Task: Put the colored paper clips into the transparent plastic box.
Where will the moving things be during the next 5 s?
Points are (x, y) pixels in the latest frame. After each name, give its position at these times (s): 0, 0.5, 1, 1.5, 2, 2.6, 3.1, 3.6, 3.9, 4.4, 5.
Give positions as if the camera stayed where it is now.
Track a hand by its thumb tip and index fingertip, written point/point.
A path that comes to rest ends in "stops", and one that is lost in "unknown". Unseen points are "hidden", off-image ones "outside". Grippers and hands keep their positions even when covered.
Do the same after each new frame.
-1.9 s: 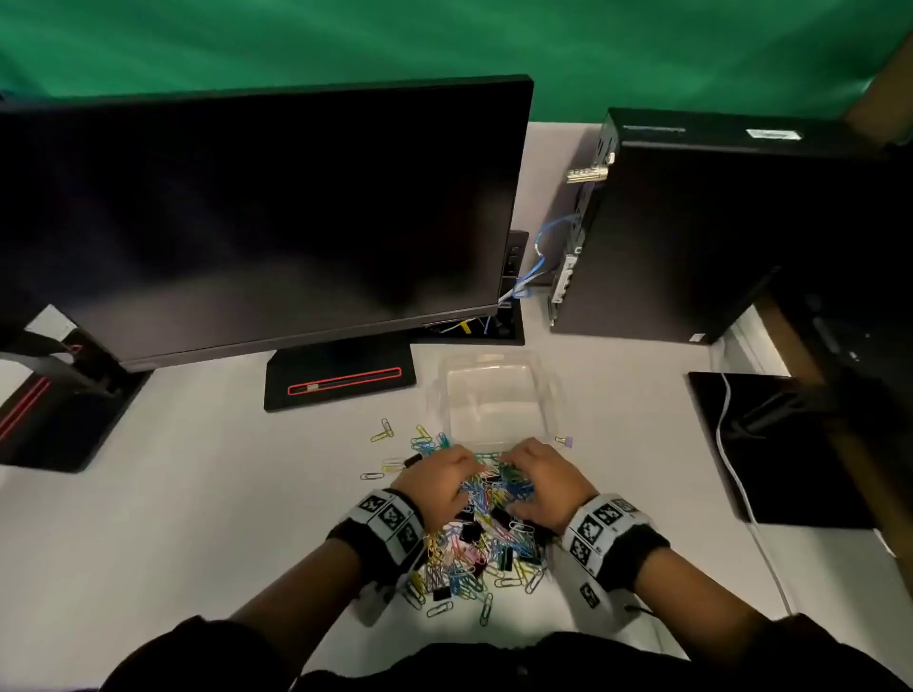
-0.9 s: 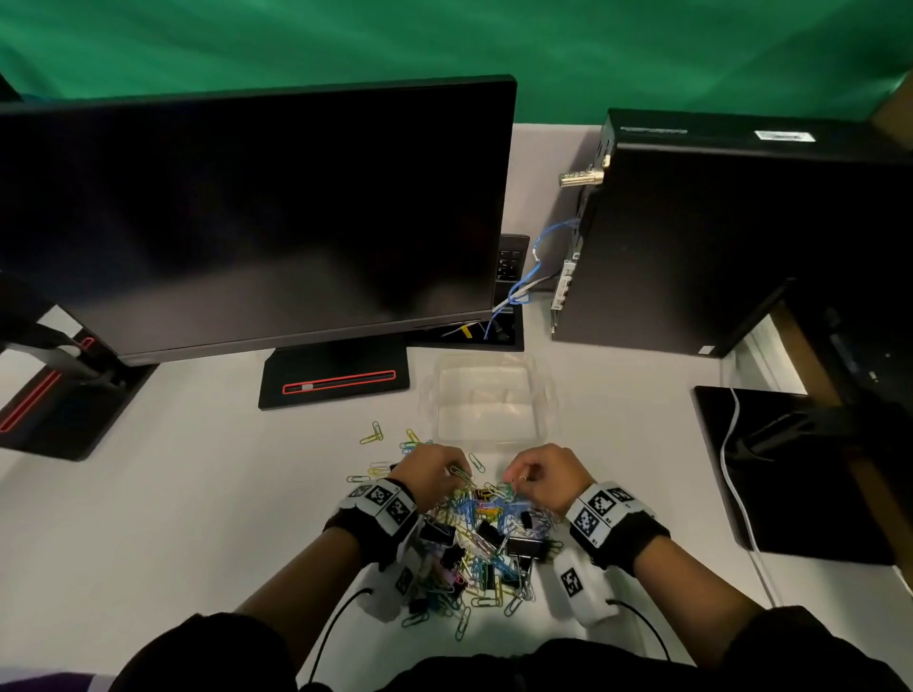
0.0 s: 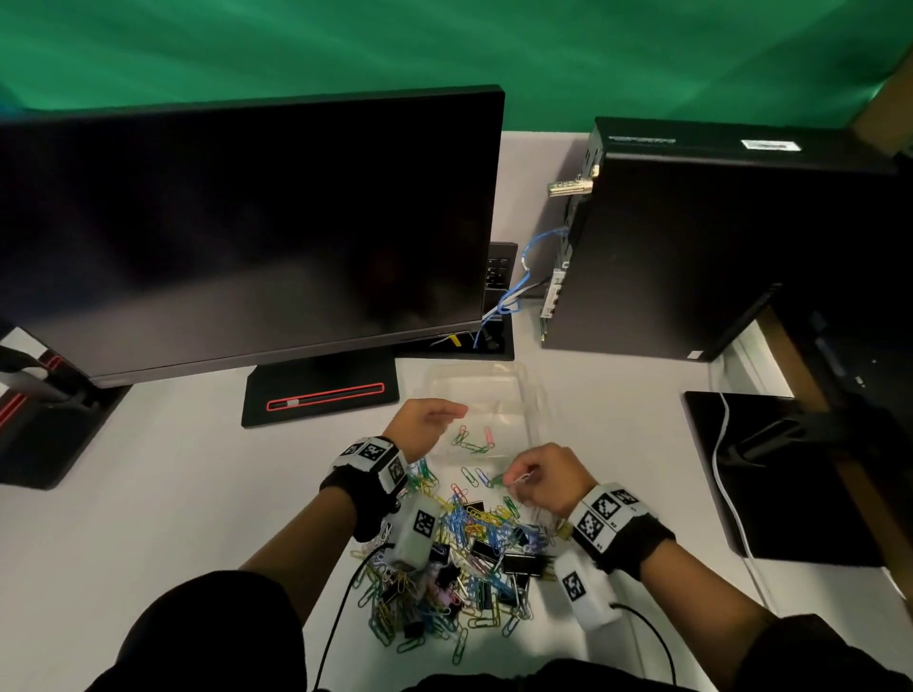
few colored paper clips: (514, 478) (501, 421) hidden hidden hidden hidden hidden hidden hidden hidden hidden
bunch of colored paper clips: hidden hidden hidden (459, 521) (447, 480) (468, 431) hidden hidden hidden hidden hidden
bunch of colored paper clips: hidden hidden hidden (499, 522) (523, 490) (519, 509) (494, 422) hidden hidden hidden hidden
bunch of colored paper clips: hidden hidden hidden hidden hidden hidden hidden hidden hidden (554, 547) (554, 503)
bunch of colored paper clips: hidden hidden hidden hidden hidden hidden hidden hidden (485, 524) (480, 518) (447, 493)
left hand: (432, 426)/(458, 411) (379, 455)/(394, 434) (460, 531)/(470, 482) (462, 526)/(463, 507) (445, 482)/(453, 484) (446, 427)/(462, 410) (445, 450)/(468, 445) (487, 521)/(492, 506) (501, 526)/(483, 511) (489, 519)/(483, 509) (448, 486)/(461, 490)
right hand: (511, 490)/(504, 484) (514, 422)/(491, 419) (494, 550)/(490, 478) (498, 536)/(494, 521) (515, 496)/(506, 505) (513, 527)/(503, 527) (508, 418)/(496, 417) (551, 535)/(531, 515) (547, 602)/(526, 535) (540, 566)/(535, 548) (538, 512)/(534, 504)

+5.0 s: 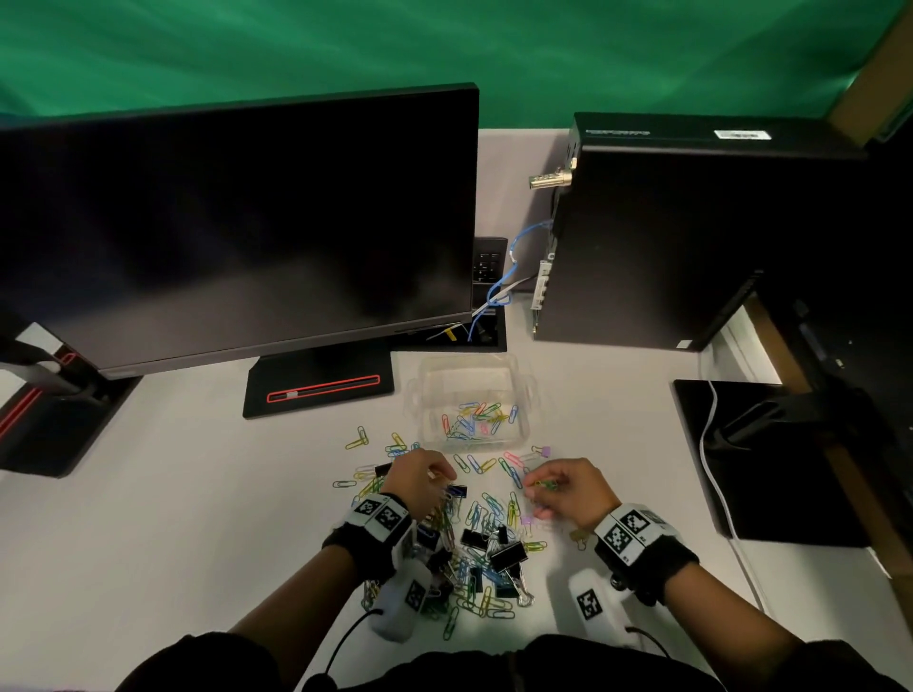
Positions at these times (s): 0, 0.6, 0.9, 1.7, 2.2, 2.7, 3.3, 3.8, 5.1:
small purple binder clip: hidden hidden hidden (486, 407) (422, 418) (390, 441) (354, 468) stops
small black binder clip: (455, 491) (455, 491) (455, 491) (455, 491) (455, 491) (455, 491) (458, 492) (447, 478) (333, 501)
bunch of colored paper clips: (542, 487) (505, 449) (507, 424) (502, 422) (486, 420) hidden hidden hidden hidden
bunch of colored paper clips: (439, 478) (443, 415) (468, 413) hidden hidden hidden hidden hidden hidden
left hand: (440, 472)/(453, 475) (445, 414)/(453, 406) (456, 407)/(473, 405) (476, 396)/(475, 406) (414, 409)/(412, 421) (350, 463)/(338, 480) (471, 491)/(468, 471) (456, 476)/(457, 468) (413, 510)/(423, 469)
right hand: (527, 496)/(523, 488) (502, 440)/(492, 437) (513, 410)/(500, 409) (511, 403)/(492, 405) (525, 397)/(508, 390) (570, 535)/(564, 502) (536, 522)/(528, 504) (547, 549)/(553, 472) (524, 515)/(508, 464)

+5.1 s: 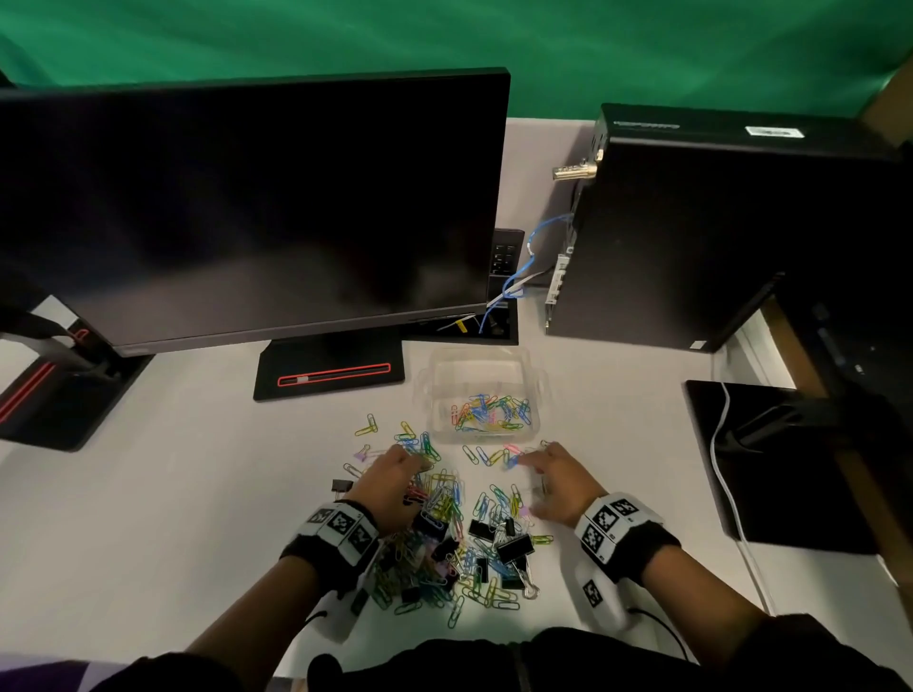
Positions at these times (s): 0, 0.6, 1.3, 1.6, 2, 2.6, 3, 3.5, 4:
bunch of mostly blue paper clips: hidden (483, 489) (486, 499) (492, 487) (491, 411) (495, 402) (495, 402) hidden hidden
bunch of colored paper clips: hidden hidden (456, 491) (448, 487) (445, 459) (470, 405) hidden hidden hidden
bunch of colored paper clips: hidden hidden hidden hidden hidden hidden hidden (485, 475) (458, 481)
left hand: (420, 498)/(431, 458) (475, 514)/(465, 449) (450, 486)/(459, 485) (443, 485)/(454, 483) (447, 464)/(453, 455) (461, 404)/(470, 399) (455, 422)/(471, 420) (455, 493)/(452, 461) (419, 493)/(427, 487)
right hand: (530, 507)/(516, 457) (470, 513)/(470, 448) (474, 524)/(471, 485) (489, 495)/(484, 491) (506, 425)/(495, 417) (528, 406)/(515, 394) (543, 455)/(518, 448) (481, 495)/(475, 450) (454, 520)/(438, 466)

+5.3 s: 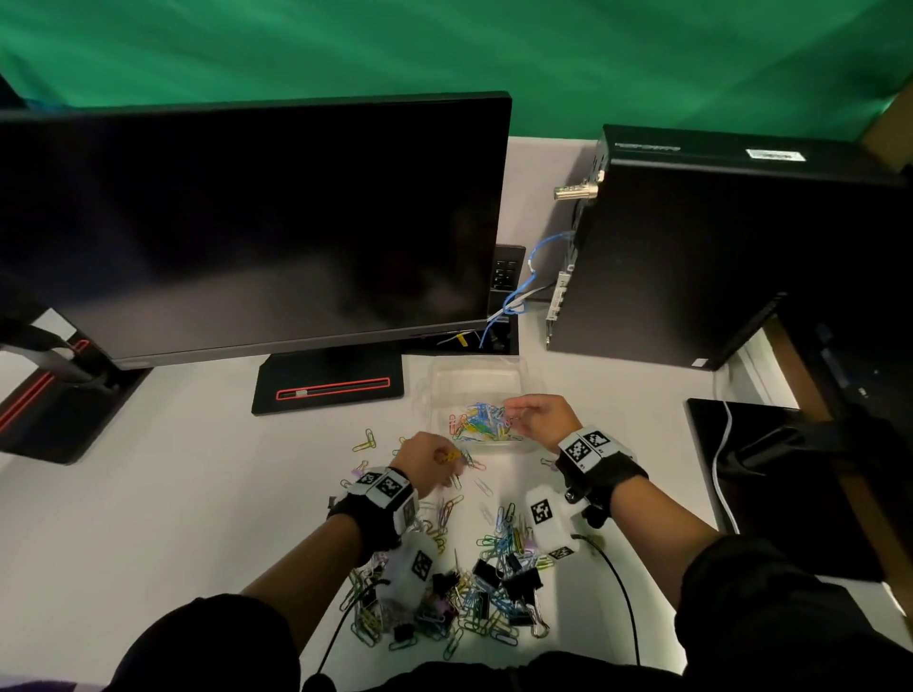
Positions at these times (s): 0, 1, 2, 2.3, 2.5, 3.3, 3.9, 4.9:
large black binder clip: hidden (414, 565) (412, 564) (405, 558) (402, 558) (329, 543) (319, 540) (319, 540)
small black binder clip: hidden hidden (511, 563) (511, 563) (511, 563) (485, 533) (542, 511) hidden
medium black binder clip: hidden (472, 583) (472, 583) (472, 583) (472, 583) (472, 583) (472, 583) (437, 577)
bunch of mostly yellow paper clips: (456, 457) (455, 430) hidden hidden hidden hidden hidden hidden
left hand: (456, 461)/(459, 467) (416, 435)/(435, 432) (418, 557)/(422, 540) (405, 556)/(404, 549) (404, 561)/(402, 546) (332, 550)/(327, 537) (457, 556)/(460, 532) (449, 550)/(450, 533)
right hand: (520, 424)/(500, 415) (526, 555)/(510, 529) (565, 537)/(550, 522) (529, 565)/(503, 495) (508, 559)/(482, 498) (478, 542)/(481, 521) (532, 519)/(541, 507) (540, 566)/(502, 505)

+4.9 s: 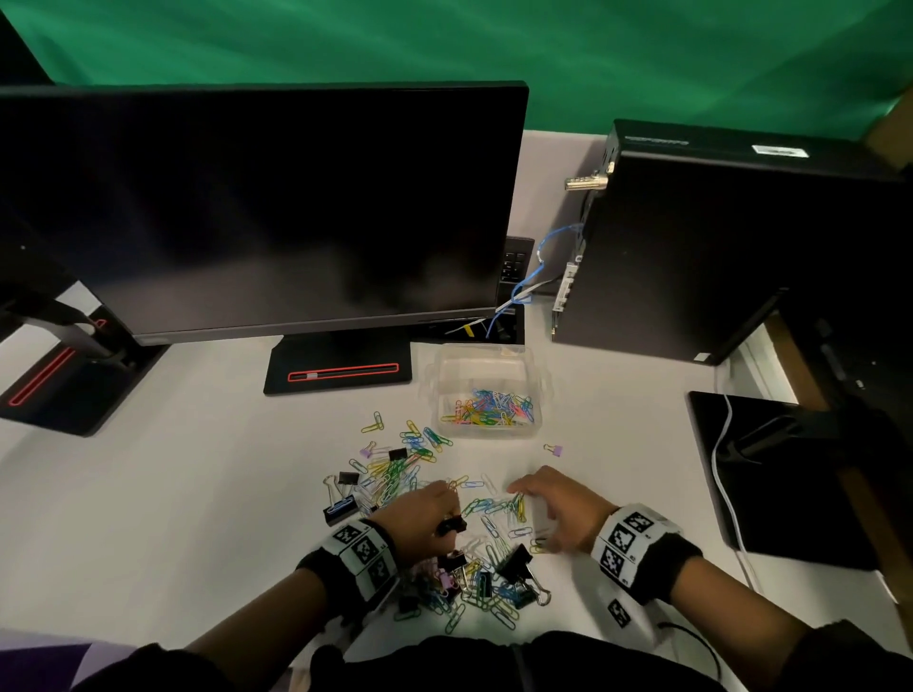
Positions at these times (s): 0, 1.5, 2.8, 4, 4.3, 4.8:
bunch of colored paper clips: (495, 507) (462, 500) (487, 406) (490, 430) hidden hidden
left hand: (454, 526)/(456, 511) (437, 535)/(443, 461) (444, 483)/(443, 482) (390, 425)/(411, 414) (398, 441)/(402, 407) (432, 477)/(440, 455)
right hand: (543, 545)/(506, 486) (451, 532)/(450, 467) (497, 417)/(486, 410) (499, 502)/(469, 476) (499, 515)/(466, 498) (492, 497)/(473, 469)

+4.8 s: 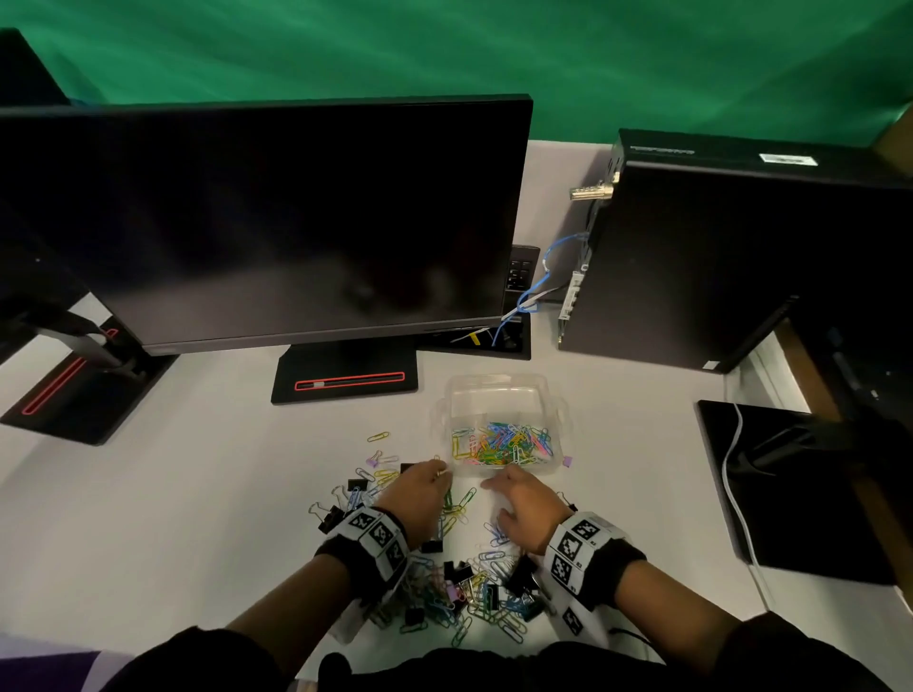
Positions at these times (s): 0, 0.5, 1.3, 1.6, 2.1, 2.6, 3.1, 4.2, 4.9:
small black binder clip: hidden hidden (382, 514) (355, 485) (353, 482) hidden hidden hidden hidden
bunch of mostly green paper clips: hidden hidden (444, 518) (448, 532) (489, 512) (521, 422) (502, 435) hidden hidden
left hand: (439, 487)/(446, 464) (440, 535)/(440, 519) (398, 511)/(377, 514) (353, 486)/(335, 489) (424, 521)/(419, 492) (440, 549)/(458, 491) (456, 571)/(477, 477) (470, 544)/(461, 477) (481, 538)/(476, 503)
right hand: (498, 508)/(480, 479) (486, 525)/(463, 510) (468, 559)/(422, 491) (460, 554)/(426, 517) (482, 527)/(472, 526) (516, 429)/(508, 424) (507, 535)/(490, 495) (502, 559)/(489, 473) (488, 535)/(484, 513)

